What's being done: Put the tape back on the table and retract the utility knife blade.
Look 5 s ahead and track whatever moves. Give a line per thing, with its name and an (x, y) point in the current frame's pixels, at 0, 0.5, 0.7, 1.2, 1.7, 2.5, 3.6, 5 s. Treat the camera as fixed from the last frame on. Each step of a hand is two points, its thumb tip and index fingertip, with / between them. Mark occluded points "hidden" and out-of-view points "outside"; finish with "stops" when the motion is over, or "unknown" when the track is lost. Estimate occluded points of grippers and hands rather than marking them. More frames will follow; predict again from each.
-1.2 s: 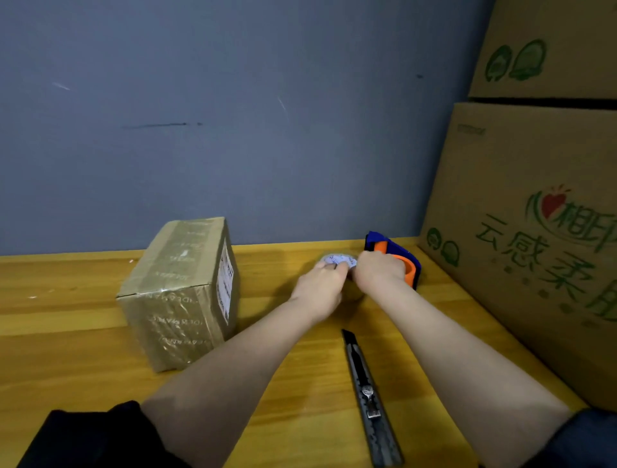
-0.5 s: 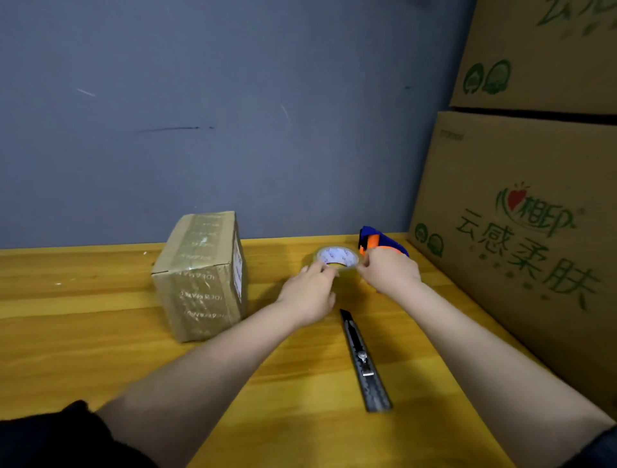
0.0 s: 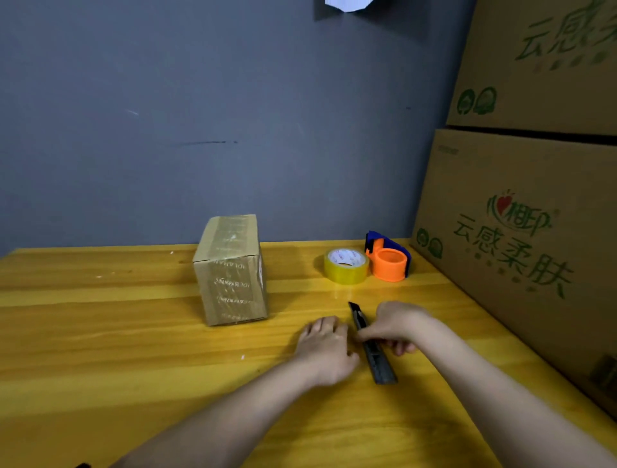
black and silver utility knife: (372, 345) (336, 305) (316, 281) (312, 282) (317, 294) (311, 295) (302, 286) (309, 278)
left hand: (355, 349)/(346, 318) (359, 323)/(343, 310) (333, 313)/(322, 283) (315, 315)/(315, 319) (322, 336)/(316, 332) (320, 330)/(316, 331) (312, 314)/(310, 306) (303, 278)/(301, 275)
right hand: (354, 336)/(382, 341) (328, 301)/(341, 308) (308, 278)/(312, 283) (302, 278)/(294, 287) (318, 270)/(303, 291) (303, 282)/(289, 278) (296, 292)/(288, 287) (313, 272)/(312, 277)

